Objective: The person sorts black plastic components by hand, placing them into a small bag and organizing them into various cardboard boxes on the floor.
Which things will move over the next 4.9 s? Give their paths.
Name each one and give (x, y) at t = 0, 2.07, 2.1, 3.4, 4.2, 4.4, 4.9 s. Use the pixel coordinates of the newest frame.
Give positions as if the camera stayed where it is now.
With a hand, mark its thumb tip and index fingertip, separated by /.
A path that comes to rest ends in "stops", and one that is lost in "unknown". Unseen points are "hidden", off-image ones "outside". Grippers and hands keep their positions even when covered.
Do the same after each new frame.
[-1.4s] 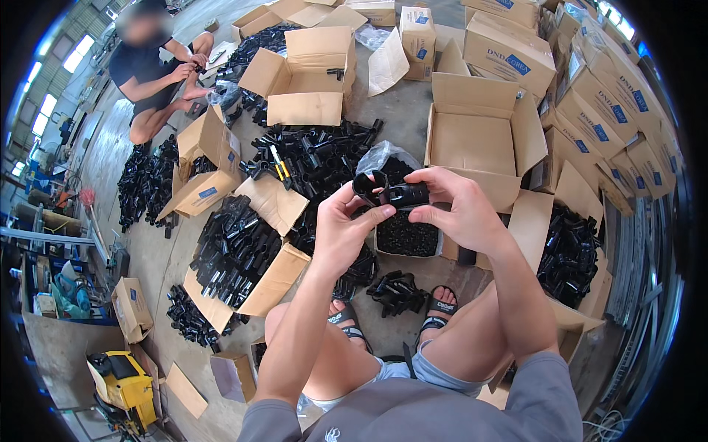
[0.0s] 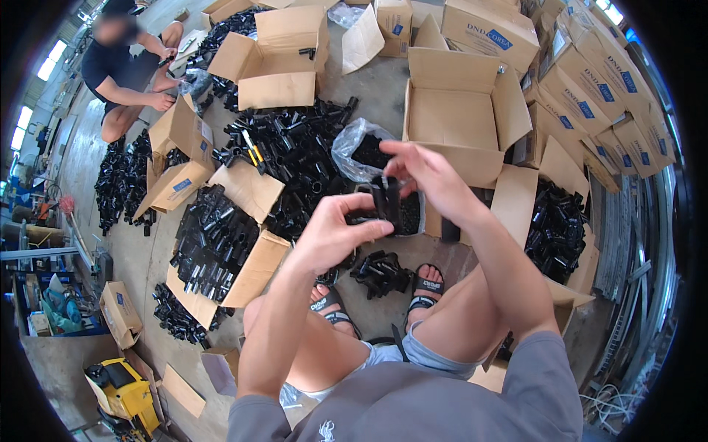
black pipe joint connector: (385, 199) (332, 167) (341, 171) (375, 187) (373, 187) (376, 188) (379, 188)
left hand: (390, 227)/(392, 212) (343, 196)/(347, 196) (351, 198)/(354, 197) (383, 216)/(384, 202) (386, 213)/(381, 193) (376, 212)/(363, 181) (361, 189)/(374, 176)
right hand: (403, 151)/(385, 157) (385, 158)/(377, 142) (390, 168)/(383, 150) (399, 188)/(400, 179) (387, 208)/(394, 188) (379, 206)/(387, 188) (384, 182)/(375, 177)

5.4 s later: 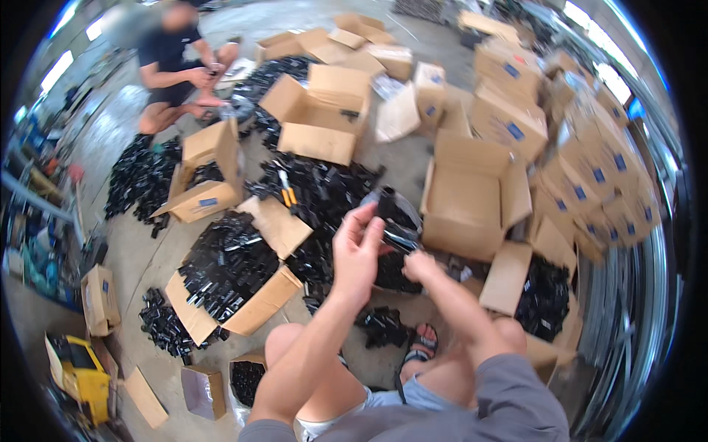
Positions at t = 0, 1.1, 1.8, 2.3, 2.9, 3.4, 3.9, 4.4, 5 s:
black pipe joint connector: (389, 229) (373, 219) (391, 209) (393, 211) (392, 211) (397, 213) (397, 213) (401, 215) (405, 220)
left hand: (382, 221)/(380, 206) (367, 221)/(362, 204) (387, 224)/(378, 202) (391, 226)/(382, 205) (388, 230)/(380, 207) (392, 233)/(384, 210) (393, 234)/(384, 210) (396, 235)/(386, 211) (401, 230)/(397, 213)
right hand: (406, 270)/(411, 265) (413, 192)/(410, 188) (403, 220)/(405, 212) (406, 223)/(410, 215) (404, 227)/(407, 218) (410, 226)/(413, 216) (410, 226)/(415, 217) (409, 227)/(410, 214) (416, 224)/(408, 221)

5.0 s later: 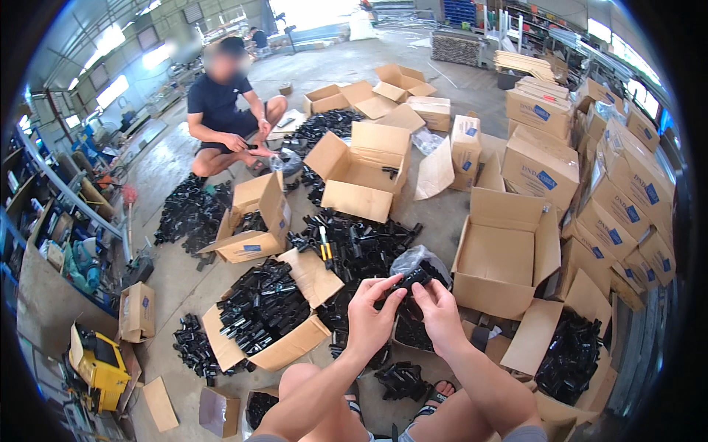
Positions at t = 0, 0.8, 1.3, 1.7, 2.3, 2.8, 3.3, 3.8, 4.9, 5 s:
black pipe joint connector: (407, 282) (386, 380) hidden hidden hidden hidden hidden hidden hidden hidden
black pipe joint connector: hidden hidden hidden hidden hidden hidden hidden hidden (401, 333) (417, 322)
left hand: (402, 292)/(399, 275) (384, 388)/(384, 372) (417, 359)/(416, 346) (516, 372)/(519, 355) (354, 365)/(340, 363) (351, 354)/(340, 354) (359, 357)/(351, 355) (333, 359)/(334, 363) (395, 337)/(394, 319) (410, 331)/(407, 305)
right hand: (416, 286)/(411, 282) (486, 273)/(484, 265) (453, 279)/(456, 270) (371, 344)/(374, 325) (489, 284)/(475, 305) (403, 353)/(410, 353) (404, 378)/(406, 372) (399, 378)/(400, 374) (417, 333)/(412, 327) (427, 326)/(423, 320)

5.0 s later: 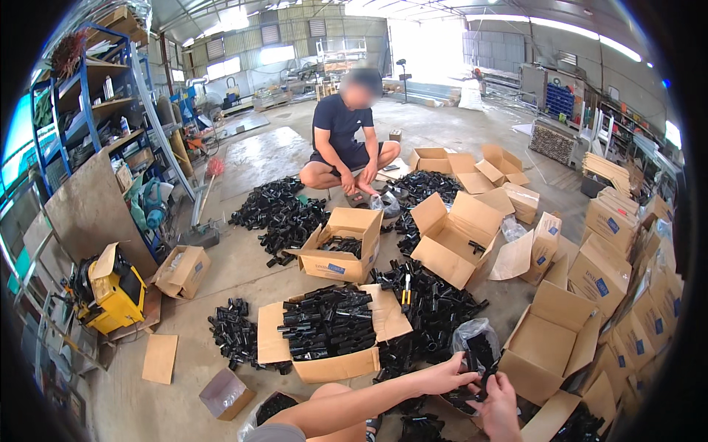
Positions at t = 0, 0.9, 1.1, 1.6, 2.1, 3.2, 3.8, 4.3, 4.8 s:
black pipe joint connector: (480, 372) (477, 373) (477, 376) (481, 382) (486, 378) (491, 350) (487, 352) (458, 323) (458, 311)
left hand: (475, 377)/(474, 358) (468, 389)/(478, 358) (467, 391)/(477, 361) (398, 335)/(393, 293) (450, 316)/(439, 274) (486, 349)/(485, 333) (481, 351)/(481, 328) (448, 315)/(444, 302) (448, 306)/(443, 297)
right hand: (488, 377)/(485, 372) (483, 372)/(482, 369) (478, 379)/(478, 374) (487, 379)/(489, 370) (493, 375)/(494, 369) (503, 356)/(499, 351) (501, 356)/(497, 352) (503, 335)/(498, 340) (467, 340)/(469, 339)

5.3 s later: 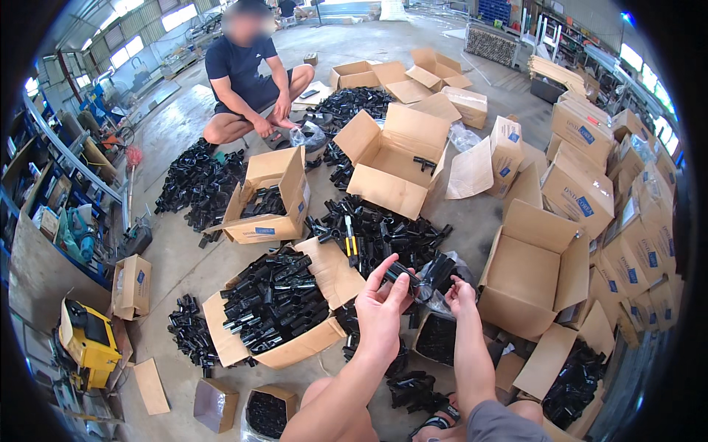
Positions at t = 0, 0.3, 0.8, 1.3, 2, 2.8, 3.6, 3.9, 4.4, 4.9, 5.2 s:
black pipe joint connector: (420, 276) (430, 280) (450, 291) (443, 302) (459, 318) (478, 333) (460, 330) (423, 327) (430, 326) (417, 312) (415, 300)
small black bolt: hidden (464, 289) (478, 306) hidden hidden hidden hidden hidden hidden hidden hidden
left hand: (405, 275)/(395, 256) (411, 276)/(404, 256) (423, 291)/(422, 265) (422, 309)/(411, 270) (444, 322)/(436, 282) (479, 350)/(491, 322) (450, 315)/(452, 314) (414, 326)/(425, 320) (418, 315)/(428, 310) (406, 305)/(408, 293) (405, 294)/(405, 286)
right hand: (455, 283)/(452, 277) (476, 291)/(476, 285) (487, 315)/(490, 305) (467, 318)/(475, 311) (482, 323)/(487, 314) (489, 319)/(479, 311) (519, 326)/(516, 306) unknown

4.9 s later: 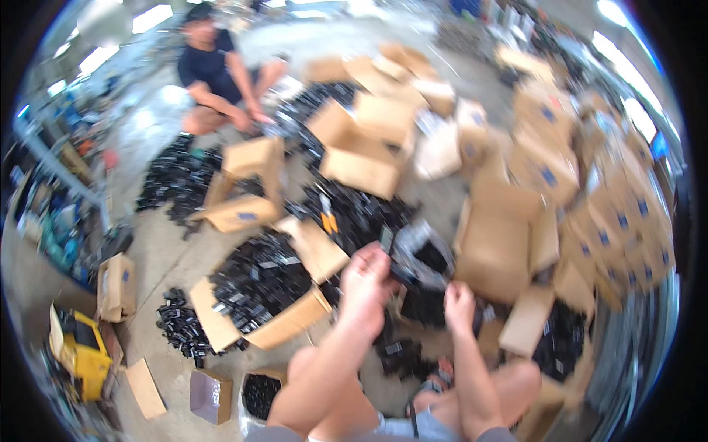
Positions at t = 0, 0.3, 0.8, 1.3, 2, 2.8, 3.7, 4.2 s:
black pipe joint connector: (393, 261) (390, 253) (401, 250) (423, 262) (442, 263) (448, 261) stops
left hand: (382, 254)/(383, 246) (380, 248)/(379, 242) (394, 242)/(393, 237) (420, 261)/(414, 248) (442, 269)/(434, 253) stops
right hand: (451, 287)/(452, 289) (411, 315)/(418, 307) (426, 298)/(428, 296) (454, 257)/(454, 248) (453, 267)/(456, 263) (461, 266)/(464, 265) (460, 264)/(459, 265) (456, 266)/(458, 263)

